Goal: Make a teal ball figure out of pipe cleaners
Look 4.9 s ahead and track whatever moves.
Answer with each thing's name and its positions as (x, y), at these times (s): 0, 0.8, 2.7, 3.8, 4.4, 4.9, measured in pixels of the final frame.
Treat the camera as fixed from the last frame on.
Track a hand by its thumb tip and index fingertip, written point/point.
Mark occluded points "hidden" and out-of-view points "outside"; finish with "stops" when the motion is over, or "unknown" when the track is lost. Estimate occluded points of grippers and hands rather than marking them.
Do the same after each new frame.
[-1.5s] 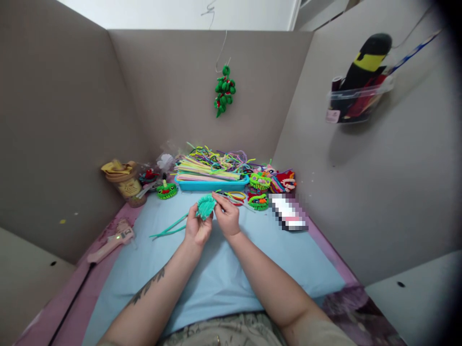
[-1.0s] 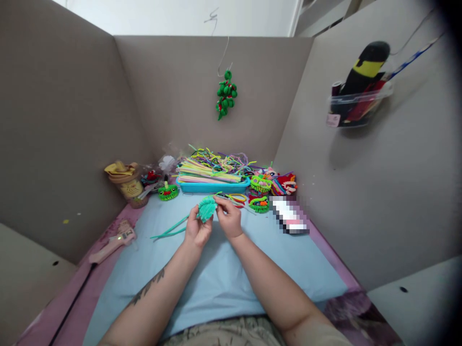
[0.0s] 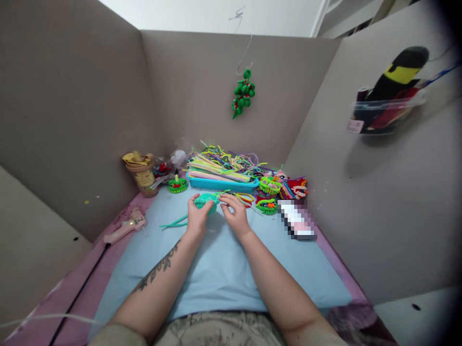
right hand: (223, 204)/(218, 200) (222, 204)/(220, 205) (233, 196)/(231, 196) (214, 200)/(215, 201) (216, 201)/(217, 198) (214, 200)/(211, 199)

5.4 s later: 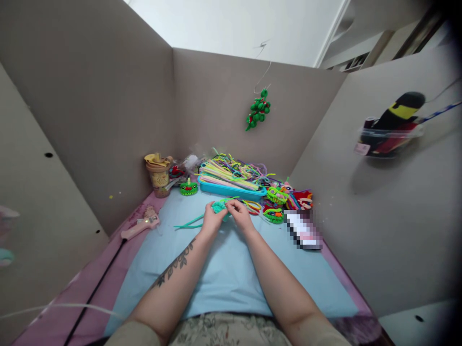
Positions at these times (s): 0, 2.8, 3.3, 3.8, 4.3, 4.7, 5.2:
pink hot glue gun: (144, 224) (143, 219) (147, 200) (237, 181) (256, 201) (243, 209) (241, 210)
left hand: (228, 209)/(216, 202) (215, 199)/(208, 197) (211, 197)/(214, 200) unknown
right hand: (228, 205)/(227, 208) (122, 239)/(132, 230) (124, 213)/(123, 213) (233, 192)/(234, 192) (250, 209)/(246, 205) (243, 218)/(240, 224) (242, 219)/(239, 225)

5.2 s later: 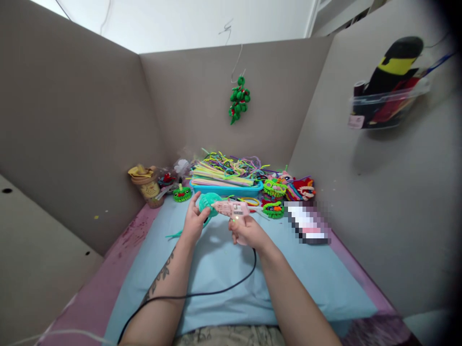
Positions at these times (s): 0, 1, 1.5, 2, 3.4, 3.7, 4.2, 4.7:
teal woven pipe-cleaner ball: (209, 204) (208, 202) (206, 206) (203, 205) (220, 216) stops
pink hot glue gun: (235, 210) (244, 202) (192, 220) (138, 238) stops
left hand: (210, 207)/(200, 192) (209, 205)/(198, 192) (202, 202)/(197, 199) (206, 204)/(202, 198) (216, 215)/(219, 210) (212, 217)/(213, 208) (215, 218)/(213, 211) (216, 217)/(210, 207)
right hand: (228, 223)/(229, 229) (239, 209)/(231, 211) unknown

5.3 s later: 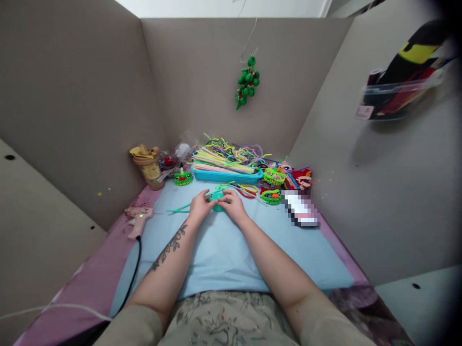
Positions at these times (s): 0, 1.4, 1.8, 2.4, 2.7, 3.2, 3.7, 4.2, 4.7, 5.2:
loose teal pipe cleaners: (181, 209) (184, 194) stops
left hand: (217, 201)/(209, 190) (212, 196)/(209, 190) (208, 196)/(209, 189) (216, 201)/(219, 201) (217, 203)/(220, 203) (217, 205)/(219, 204) (218, 204)/(219, 203) (220, 206)/(219, 205) (219, 203)/(218, 203) (219, 202)/(218, 202)
right hand: (219, 203)/(219, 202) (224, 203)/(223, 197) (234, 198)/(232, 192) (226, 202)/(224, 200) (227, 202)/(223, 201) (226, 202)/(223, 201) (225, 201)/(223, 200) (224, 199)/(225, 196) (224, 200)/(223, 197) (227, 201)/(222, 193)

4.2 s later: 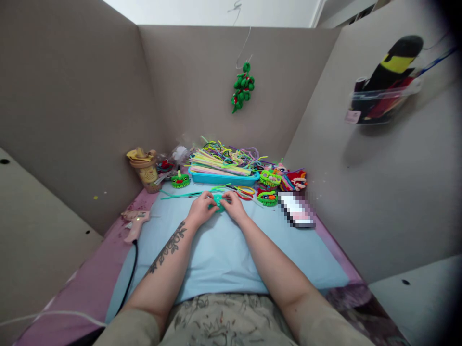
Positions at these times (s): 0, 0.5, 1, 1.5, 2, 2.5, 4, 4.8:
left hand: (218, 208)/(216, 207) (216, 205)/(215, 205) (216, 204)/(215, 204) (216, 205)/(215, 204) (216, 204)/(215, 204) (207, 201)/(211, 194) (206, 201)/(213, 193) (214, 202)/(203, 184)

